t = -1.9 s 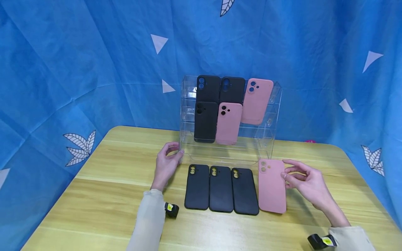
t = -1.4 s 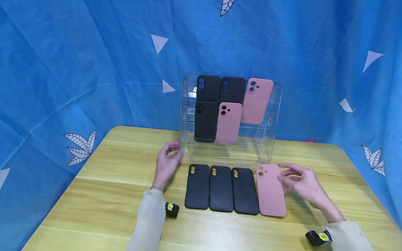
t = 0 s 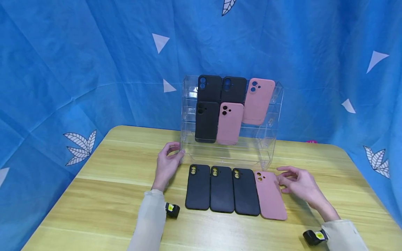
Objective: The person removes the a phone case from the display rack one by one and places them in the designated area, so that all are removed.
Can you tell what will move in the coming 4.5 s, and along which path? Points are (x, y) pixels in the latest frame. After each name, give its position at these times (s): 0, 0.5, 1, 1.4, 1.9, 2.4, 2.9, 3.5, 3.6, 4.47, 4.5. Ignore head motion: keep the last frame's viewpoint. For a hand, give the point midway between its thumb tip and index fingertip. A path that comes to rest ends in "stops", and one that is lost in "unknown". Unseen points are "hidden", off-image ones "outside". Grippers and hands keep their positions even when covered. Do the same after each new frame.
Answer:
right hand: (277, 173) (276, 166) (271, 158) (264, 148) (259, 136) (254, 126) (248, 119) (243, 113) stops

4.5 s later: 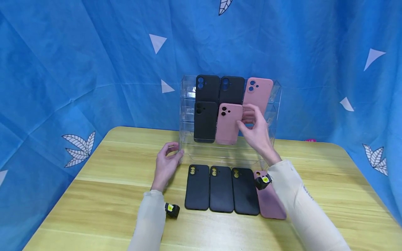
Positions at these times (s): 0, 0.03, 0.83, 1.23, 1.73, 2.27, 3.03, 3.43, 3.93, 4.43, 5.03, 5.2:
pink phone case: (229, 124) (229, 124) (230, 123) (231, 119) (231, 120) (235, 128) (242, 144) (247, 152) (255, 161) (266, 170) (279, 179) (283, 182)
right hand: (241, 113) (241, 113) (242, 113) (244, 110) (246, 111) (250, 119) (257, 133) (262, 139) (269, 148) (280, 156) (290, 164) (294, 166)

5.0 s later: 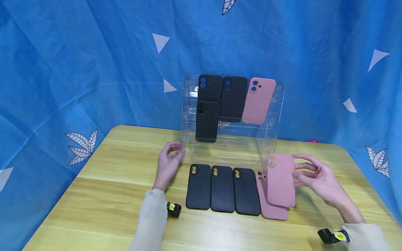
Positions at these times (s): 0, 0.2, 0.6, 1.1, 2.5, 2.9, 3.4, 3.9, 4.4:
pink phone case: (281, 180) (284, 182) (294, 189) (297, 195) stops
right hand: (292, 165) (296, 167) (306, 171) (304, 176) (298, 174) (295, 166) (288, 156) (280, 149) (269, 142)

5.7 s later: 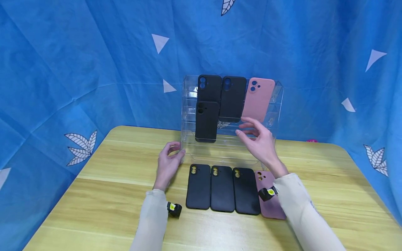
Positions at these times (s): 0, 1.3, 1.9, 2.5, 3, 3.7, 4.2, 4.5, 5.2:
black phone case: (207, 122) (207, 122) (207, 122) (207, 122) (207, 123) (213, 117) (221, 120) (228, 125) (243, 140)
right hand: (240, 125) (221, 112) (217, 109) (218, 110) (218, 112) (227, 107) (237, 110) (244, 114) (258, 128)

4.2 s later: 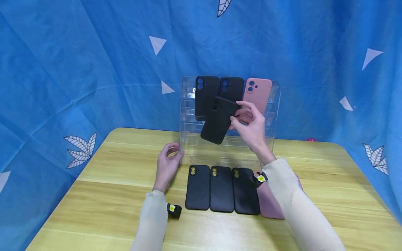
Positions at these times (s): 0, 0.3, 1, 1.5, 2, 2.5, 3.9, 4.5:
black phone case: (219, 121) (226, 125) (241, 139) (252, 151) (267, 161) (284, 170) (325, 200) (318, 196)
right hand: (235, 110) (242, 115) (256, 128) (268, 138) (282, 147) (301, 156) (329, 176) (319, 176)

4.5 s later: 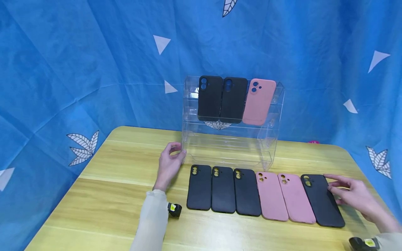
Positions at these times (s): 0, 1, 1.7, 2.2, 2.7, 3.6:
black phone case: (323, 200) (324, 191) stops
left hand: (186, 148) (186, 148) (181, 127) (196, 98) (201, 91) (203, 88)
right hand: (322, 179) (315, 167) (288, 142) (277, 133) stops

